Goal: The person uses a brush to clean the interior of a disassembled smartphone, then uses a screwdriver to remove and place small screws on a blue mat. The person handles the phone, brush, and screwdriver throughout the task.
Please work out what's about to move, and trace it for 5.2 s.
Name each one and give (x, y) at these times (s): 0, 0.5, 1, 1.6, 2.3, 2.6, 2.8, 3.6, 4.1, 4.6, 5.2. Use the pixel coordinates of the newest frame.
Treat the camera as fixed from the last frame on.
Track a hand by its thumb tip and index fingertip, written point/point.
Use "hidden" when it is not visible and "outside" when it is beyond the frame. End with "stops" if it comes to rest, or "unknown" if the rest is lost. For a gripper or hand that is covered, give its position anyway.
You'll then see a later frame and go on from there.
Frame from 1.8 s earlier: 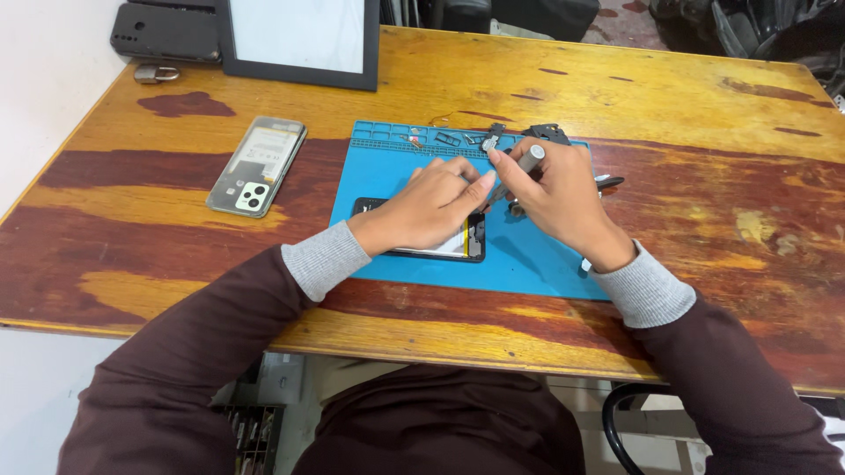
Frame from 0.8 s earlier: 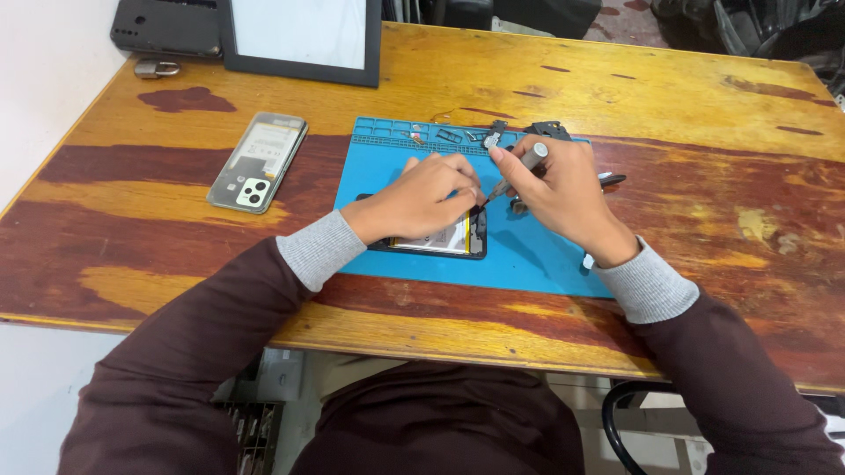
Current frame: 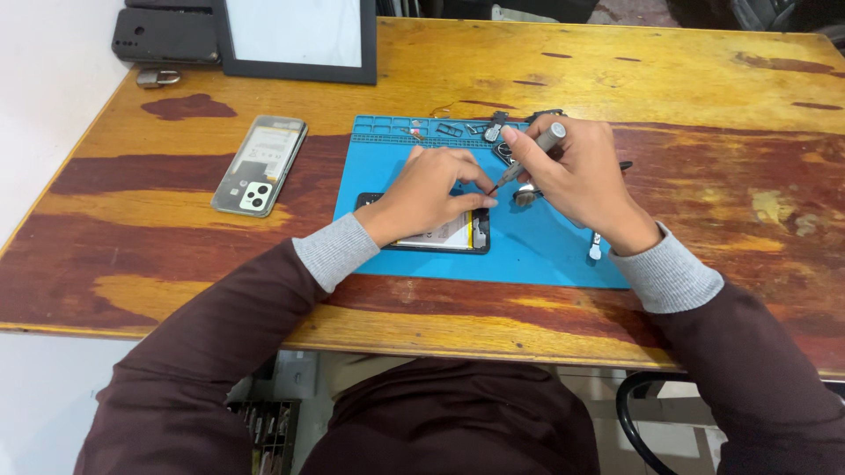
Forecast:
silver precision screwdriver: (529, 156) (536, 154) (547, 156) (550, 163) (550, 164) (550, 165) (555, 163) (555, 168) (554, 167) (552, 167) (519, 167)
left hand: (492, 210)/(486, 198) (491, 210)/(483, 196) (464, 152)/(468, 164) (468, 167)/(471, 175) (468, 173)/(471, 177) (471, 178)/(474, 179) (471, 178)/(474, 181) (474, 187)/(474, 188) (473, 187)/(473, 188) (477, 189)/(479, 190) (479, 164)/(480, 185)
right hand: (508, 135)/(516, 155) (517, 131)/(521, 151) (542, 136)/(541, 141) (541, 140)/(541, 154) (537, 141)/(536, 154) (538, 142)/(535, 155) (541, 140)/(538, 154) (538, 142)/(541, 163) (534, 142)/(537, 162) (532, 143)/(536, 163) (497, 144)/(512, 164)

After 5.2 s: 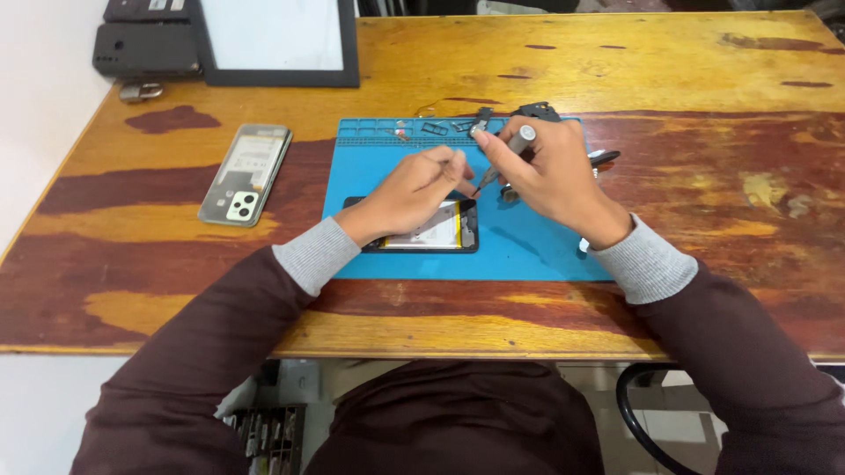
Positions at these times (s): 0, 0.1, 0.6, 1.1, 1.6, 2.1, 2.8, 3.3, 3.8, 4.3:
silver precision screwdriver: (504, 160) (501, 159) (498, 158) (498, 159) (497, 163) (498, 165) (497, 168) (498, 159) (486, 162) (488, 162)
left hand: (464, 158)/(467, 179) (466, 158)/(467, 182) (465, 159)/(470, 192) (465, 158)/(469, 183) (466, 160)/(467, 187) (466, 160)/(468, 188) (465, 160)/(467, 195) (490, 197)/(485, 186) (443, 134)/(440, 129) (446, 185)/(445, 173)
right hand: (480, 137)/(497, 156) (478, 139)/(495, 158) (472, 141)/(491, 160) (472, 141)/(491, 159) (471, 146)/(492, 163) (472, 148)/(493, 165) (472, 151)/(495, 170) (466, 148)/(494, 173) (489, 146)/(498, 151) (493, 146)/(502, 151)

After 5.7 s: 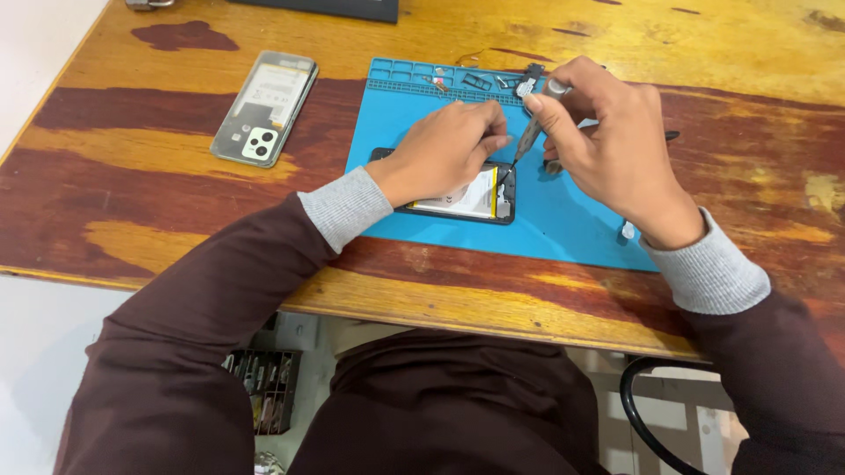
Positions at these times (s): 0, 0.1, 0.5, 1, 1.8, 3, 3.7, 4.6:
silver precision screwdriver: (536, 124) (534, 127) (541, 124) (542, 127) (567, 97) (574, 90) (575, 87) (582, 87)
left hand: (504, 142)/(492, 136) (503, 143)/(491, 136) (504, 144)/(492, 135) (498, 119)/(487, 117) (507, 119)/(499, 128) (491, 93)/(490, 124) stops
right hand: (534, 102)/(549, 96) (533, 107)/(549, 99) (544, 105)/(558, 97) (534, 105)/(559, 103) (574, 74)/(593, 76) (594, 73)/(606, 70) (590, 71)/(605, 70) (604, 67)/(618, 62)

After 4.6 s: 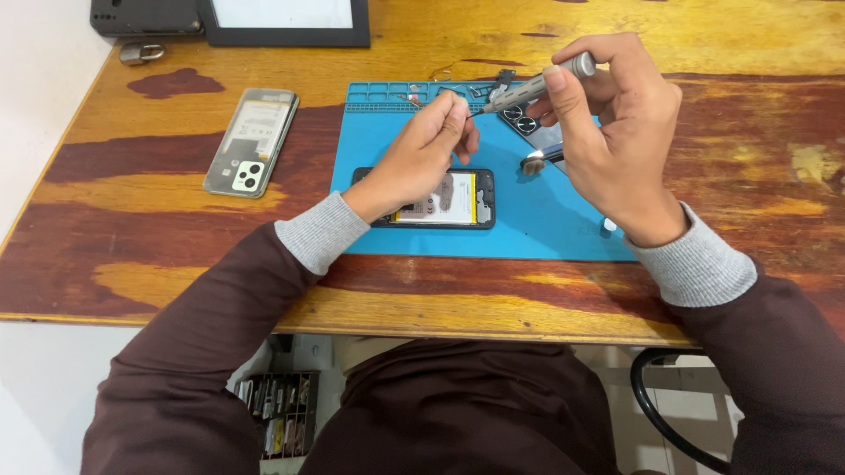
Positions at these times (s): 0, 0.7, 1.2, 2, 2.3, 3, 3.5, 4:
silver precision screwdriver: (533, 88) (535, 85) (538, 86) (528, 125) (513, 147) (507, 158) stops
left hand: (463, 105)/(463, 134) (469, 113)/(465, 138) (479, 121)/(478, 145) (484, 133)/(490, 167) (502, 190)/(493, 187) (501, 201)/(491, 194) stops
right hand: (551, 67)/(564, 60) (562, 60)/(566, 65) (558, 62)/(561, 58) (533, 89)/(538, 95) (510, 123)/(522, 123) (500, 141)/(509, 135) stops

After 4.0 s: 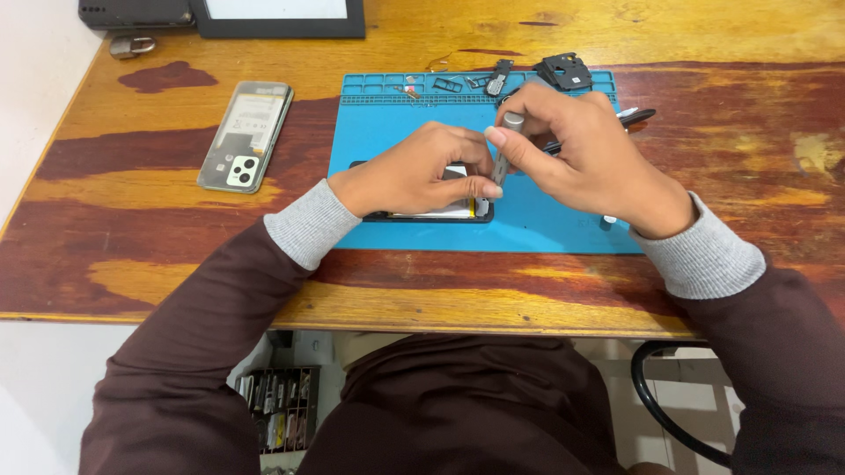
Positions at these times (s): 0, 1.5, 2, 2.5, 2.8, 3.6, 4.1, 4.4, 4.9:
silver precision screwdriver: (504, 154) (507, 171) (510, 165) (519, 144) (522, 135) (532, 79) stops
left hand: (497, 200)/(487, 189) (419, 107)/(409, 96) (413, 105)/(408, 100) (409, 91)/(401, 98) (432, 83)/(425, 104) (456, 90)/(460, 125) (464, 95)/(465, 129) stops
right hand: (497, 141)/(507, 128) (505, 171)/(505, 163) (506, 159)/(513, 151) (519, 125)/(523, 122) (525, 115)/(530, 108) (558, 65)/(565, 56) (549, 72)/(557, 60) (548, 74)/(556, 63) (545, 68)/(554, 54)

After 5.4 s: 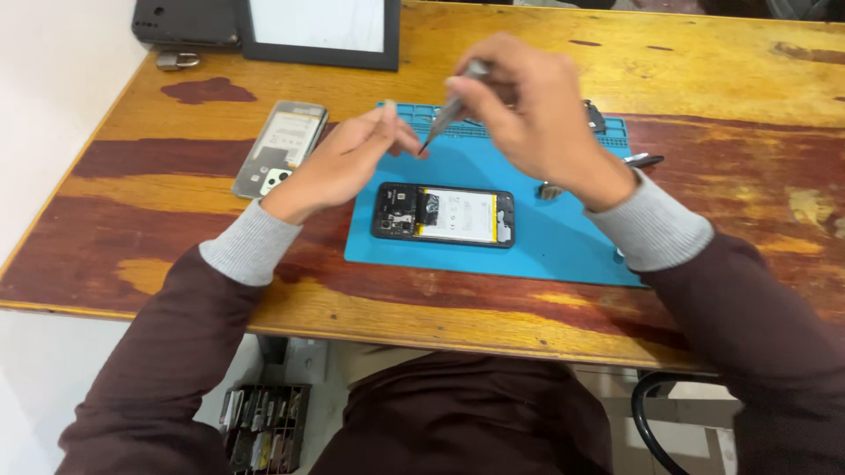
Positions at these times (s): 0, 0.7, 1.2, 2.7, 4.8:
silver precision screwdriver: (452, 106) (388, 132) (389, 134) (390, 141) hidden
left hand: (394, 114)/(418, 155) (358, 126)/(384, 174) (359, 125)/(384, 171) (352, 116)/(370, 162) (432, 166)/(436, 139)
right hand: (458, 79)/(463, 73) (375, 113)/(387, 105) (372, 122)/(385, 111) (384, 134)/(391, 129) unknown

